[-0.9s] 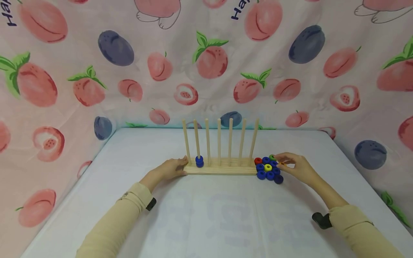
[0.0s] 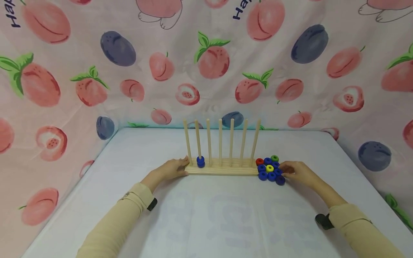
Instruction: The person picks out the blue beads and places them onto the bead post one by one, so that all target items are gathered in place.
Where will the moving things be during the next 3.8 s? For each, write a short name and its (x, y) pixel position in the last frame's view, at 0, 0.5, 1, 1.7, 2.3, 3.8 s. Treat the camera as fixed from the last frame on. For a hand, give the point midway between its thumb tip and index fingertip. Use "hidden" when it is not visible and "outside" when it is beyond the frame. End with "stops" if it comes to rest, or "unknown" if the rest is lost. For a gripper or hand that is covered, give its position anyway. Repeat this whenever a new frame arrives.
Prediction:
blue bead: (278, 172) (278, 172) (278, 172) (275, 167) (271, 165) (233, 178)
right hand: (281, 172) (278, 174) (279, 172) (275, 168) (271, 166) (233, 177)

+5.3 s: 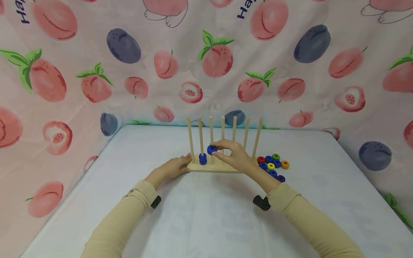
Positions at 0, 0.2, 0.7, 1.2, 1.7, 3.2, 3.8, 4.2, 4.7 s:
blue bead: (212, 150) (209, 147) (205, 135) (204, 125) (201, 117) (199, 121) (202, 153) stops
right hand: (212, 150) (210, 146) (206, 136) (205, 125) (202, 117) (201, 114) (200, 116) (202, 118) (211, 124)

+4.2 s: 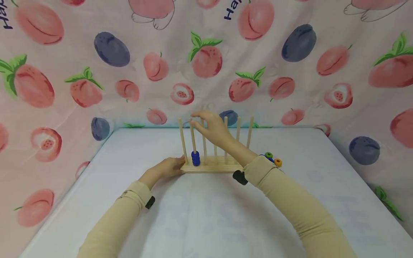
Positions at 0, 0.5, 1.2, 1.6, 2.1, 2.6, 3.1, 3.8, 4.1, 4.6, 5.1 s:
right hand: (192, 119) (201, 124) (234, 142) (252, 146) (263, 156) (267, 160) (267, 167) (266, 173) (266, 174) (266, 174) (266, 170)

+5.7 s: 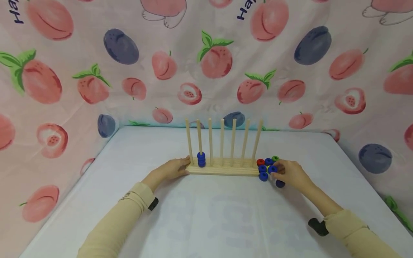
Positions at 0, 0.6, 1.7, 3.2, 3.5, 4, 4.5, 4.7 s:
blue bead: (272, 170) (265, 172) (244, 169) (213, 153) (208, 147) (204, 138) (200, 128) (200, 123)
right hand: (273, 171) (266, 172) (244, 170) (212, 153) (208, 147) (203, 138) (198, 127) (199, 122)

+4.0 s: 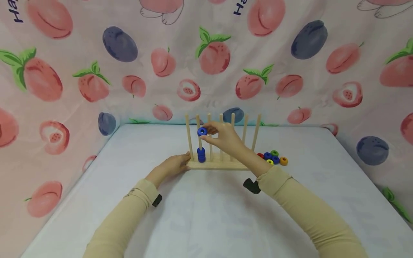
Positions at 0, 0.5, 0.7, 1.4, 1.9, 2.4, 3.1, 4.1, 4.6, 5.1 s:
blue bead: (202, 132) (198, 121) (199, 117) (198, 113) (203, 144) stops
right hand: (202, 133) (197, 122) (198, 118) (197, 114) (197, 118) (202, 120) (219, 141) (262, 150) (275, 156) (274, 158)

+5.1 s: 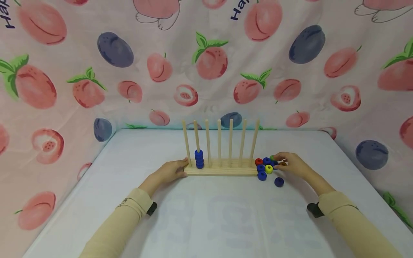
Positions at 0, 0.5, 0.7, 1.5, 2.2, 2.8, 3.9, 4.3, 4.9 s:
blue bead: (274, 164) (275, 165) (275, 164) (275, 161) (258, 160) (234, 156) (217, 137) (208, 132) (198, 121)
right hand: (274, 163) (274, 165) (275, 166) (273, 162) (256, 159) (232, 155) (214, 138) (206, 131) (196, 121)

